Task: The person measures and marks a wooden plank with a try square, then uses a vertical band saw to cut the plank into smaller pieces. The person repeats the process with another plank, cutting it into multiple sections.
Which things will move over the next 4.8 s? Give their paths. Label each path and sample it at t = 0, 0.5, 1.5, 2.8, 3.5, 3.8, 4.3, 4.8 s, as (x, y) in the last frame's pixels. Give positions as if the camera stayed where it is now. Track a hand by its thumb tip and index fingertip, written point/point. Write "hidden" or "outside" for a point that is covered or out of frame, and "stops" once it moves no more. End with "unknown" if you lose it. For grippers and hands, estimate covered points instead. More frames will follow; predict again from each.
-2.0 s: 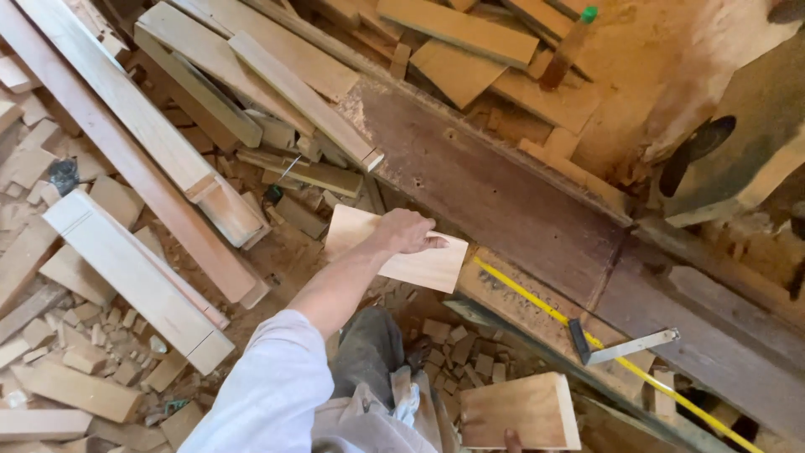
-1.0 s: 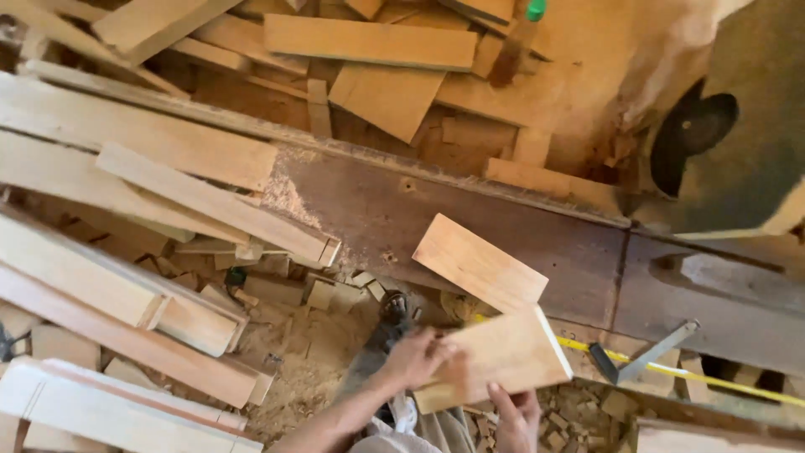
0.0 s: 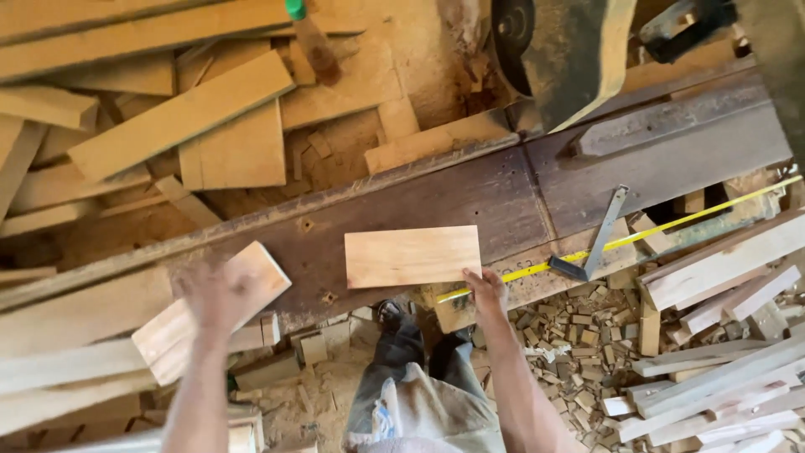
short pale wooden plank: (413, 255) (437, 240) (448, 250) (449, 249) (411, 248) (413, 237) (439, 278) (437, 277)
metal try square with black handle: (600, 243) (600, 243) (565, 248) (511, 232) (545, 300) (520, 288) (496, 262) (496, 254)
left hand: (253, 276)/(232, 259) (416, 285)/(404, 231) (461, 285)/(448, 225) (462, 282)/(445, 223) (440, 264)/(398, 256) (434, 276)/(435, 211) (455, 311)/(470, 254) (451, 309)/(468, 253)
right hand: (463, 271)/(475, 271) (554, 280)/(567, 287) (560, 283)/(560, 273) (519, 266)/(519, 258) (553, 338)/(549, 327) (530, 327)/(526, 319) (506, 300)/(506, 293) (506, 294)/(506, 286)

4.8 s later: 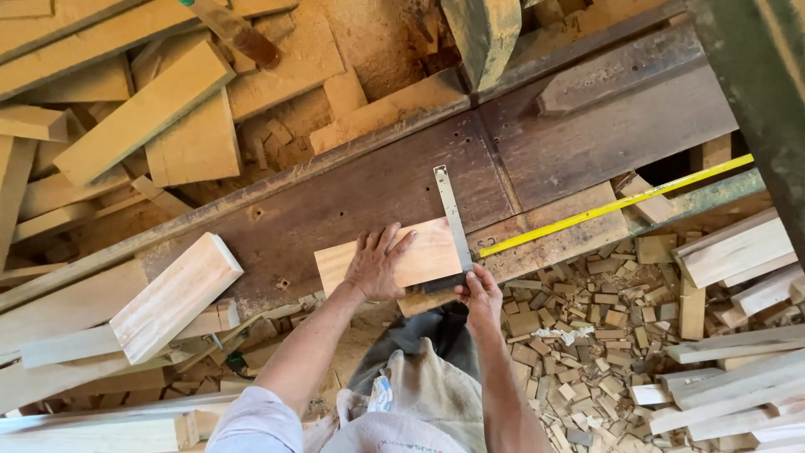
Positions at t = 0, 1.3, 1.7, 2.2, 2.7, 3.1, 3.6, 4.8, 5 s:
short pale wooden plank: (389, 260) (407, 192) (449, 139) (464, 132) (470, 129) (473, 134) (470, 136) stops
metal try square with black handle: (457, 233) (455, 265) stops
dusty sliding circular saw head with guard and handle: (482, 28) (482, 28) (482, 28) (482, 28) (482, 28) (482, 28) outside (463, 11) (466, 13)
left hand: (400, 294)/(415, 234) (412, 228)/(394, 169) (458, 182)/(424, 110) (462, 182)/(433, 118) (474, 175)/(443, 112) (481, 171)/(443, 107) stops
right hand: (469, 276)/(470, 267) (488, 254)/(509, 229) (520, 234)/(535, 217) (550, 148)/(566, 138) (548, 153)/(566, 140) outside outside (659, 11)/(667, 5) (668, 17)/(667, 21)

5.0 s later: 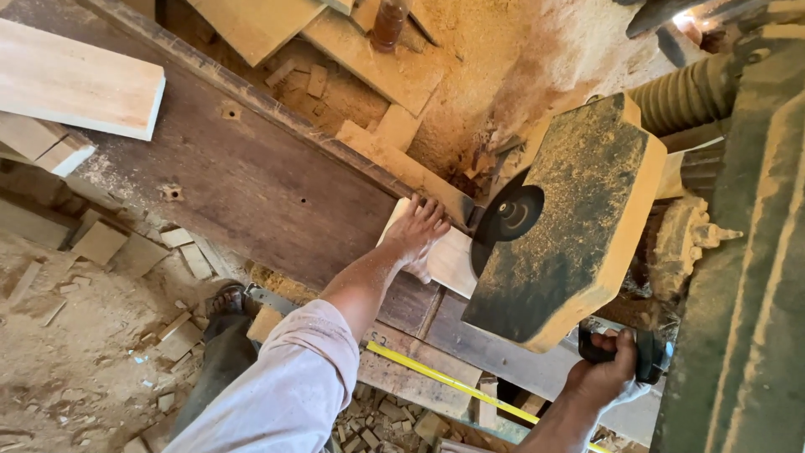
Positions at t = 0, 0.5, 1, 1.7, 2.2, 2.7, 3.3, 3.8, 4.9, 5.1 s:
dusty sliding circular saw head with guard and handle: (569, 220) (565, 233) (560, 248) (540, 300) (545, 282) (560, 195) (553, 166) (548, 176) (541, 185) (543, 181)
left hand: (430, 282)/(449, 225) (431, 286)/(450, 221) (432, 285)/(451, 223) (430, 285)/(449, 223) (430, 287)/(450, 221) (423, 243)/(449, 224) (428, 287)/(454, 224) (419, 280)/(445, 218) stops
right hand: (622, 335)/(621, 336) (620, 351)/(619, 354) (616, 369)/(611, 370) (601, 429)/(586, 433) (604, 406)/(592, 411) (615, 293)/(598, 299) (627, 245)/(620, 230) (636, 245)/(619, 226) (627, 248)/(611, 227) (629, 240)/(606, 240)

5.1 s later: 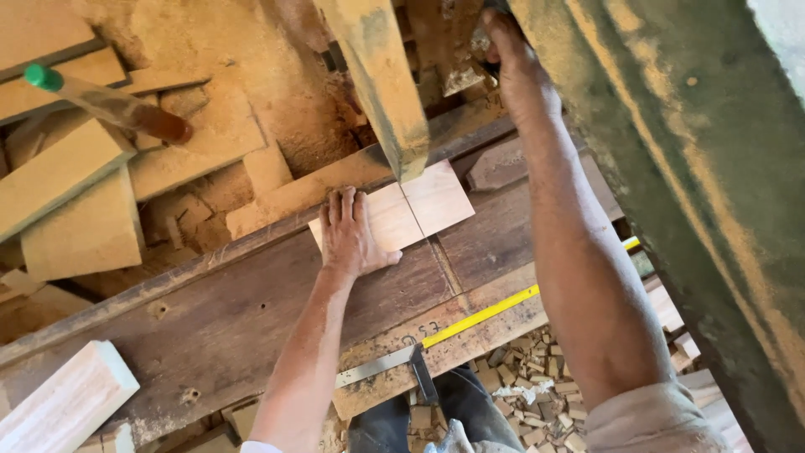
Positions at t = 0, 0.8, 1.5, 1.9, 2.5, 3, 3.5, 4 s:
short pale wooden plank: (391, 216) (388, 224) (379, 225) (379, 224) (379, 225) (381, 224) (379, 229) (401, 314)
dusty sliding circular saw head with guard and handle: (380, 70) (392, 69) (393, 98) (400, 119) (471, 150) (488, 166) (393, 74) (382, 57)
left hand: (403, 260)/(361, 191) (393, 252)/(362, 194) (392, 268)/(356, 206) (388, 267)/(355, 206) (392, 264)/(355, 200) (395, 263)/(357, 201) (357, 245)/(354, 204) (395, 328)/(373, 304)
right hand: (494, 21)/(488, 43) (537, 97)/(568, 89) (547, 123)/(549, 142) (555, 152)/(558, 175) (627, 206)/(632, 221) (655, 229)/(646, 250) (547, 89)/(547, 112) (500, 23)/(506, 44)

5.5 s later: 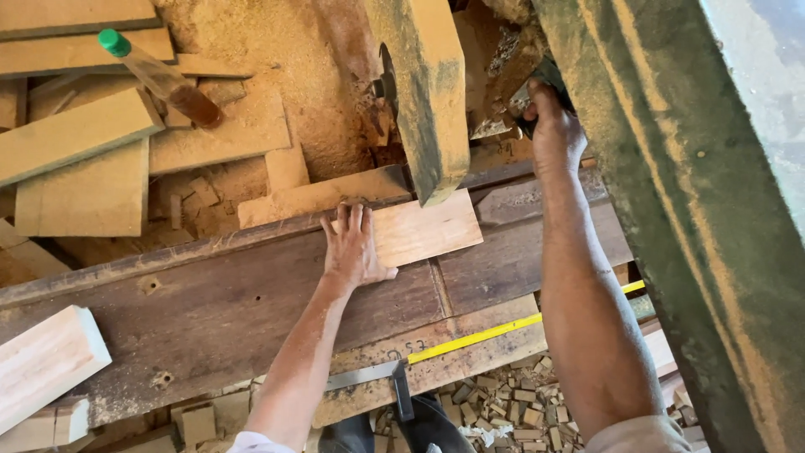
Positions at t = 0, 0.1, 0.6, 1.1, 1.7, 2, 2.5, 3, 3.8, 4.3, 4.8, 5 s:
dusty sliding circular saw head with guard and handle: (424, 88) (425, 87) (433, 79) (423, 111) (437, 126) (452, 136) (483, 180) (490, 189) (416, 90) (418, 97) stops
left hand: (397, 276)/(367, 210) (399, 274)/(369, 209) (405, 276)/(378, 211) (390, 268)/(371, 216) (377, 254)/(363, 215) (396, 268)/(371, 207) (402, 270)/(373, 204) (400, 272)/(371, 204) (401, 270)/(373, 202) (392, 271)/(368, 203) stops
right hand: (535, 85)/(526, 107) (536, 83)/(527, 105) (552, 92)/(555, 110) (563, 145)/(564, 167) (572, 175)/(572, 192) (587, 197)/(589, 199) (622, 251)/(624, 262) (627, 255)/(624, 274) (526, 95)/(517, 97) (527, 87)/(515, 74) (528, 91)/(512, 81) (530, 91)/(512, 82)

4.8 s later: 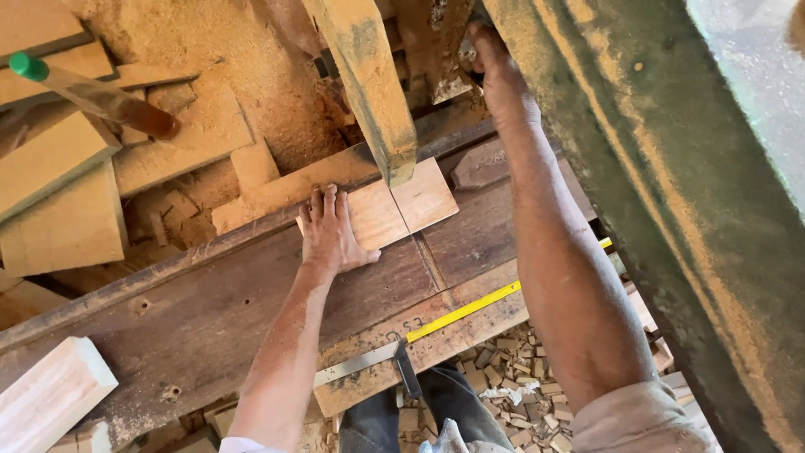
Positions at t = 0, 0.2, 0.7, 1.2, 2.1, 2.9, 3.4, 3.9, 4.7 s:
short pale wooden plank: (379, 213) (377, 214) (373, 220) (366, 232) (367, 222) (364, 223) (360, 229) (334, 316) (353, 243)
dusty sliding circular saw head with guard and handle: (367, 73) (366, 74) (376, 57) (370, 99) (442, 141) (426, 115) (344, 39) (358, 29) (355, 71)
left hand: (380, 258)/(341, 192) (380, 259)/(340, 192) (380, 266)/(339, 201) (363, 264)/(336, 220) (371, 263)/(334, 198) (371, 265)/(331, 200) (372, 274)/(329, 213) (374, 330)/(304, 339) (361, 278)/(313, 224)
right hand: (479, 38)/(465, 30) (480, 37)/(465, 31) (500, 48)/(513, 55) (523, 116)/(522, 134) (588, 194)/(599, 199) (573, 152)/(577, 158) (481, 40)/(493, 64) (482, 29)/(485, 43) (469, 30)/(466, 60)

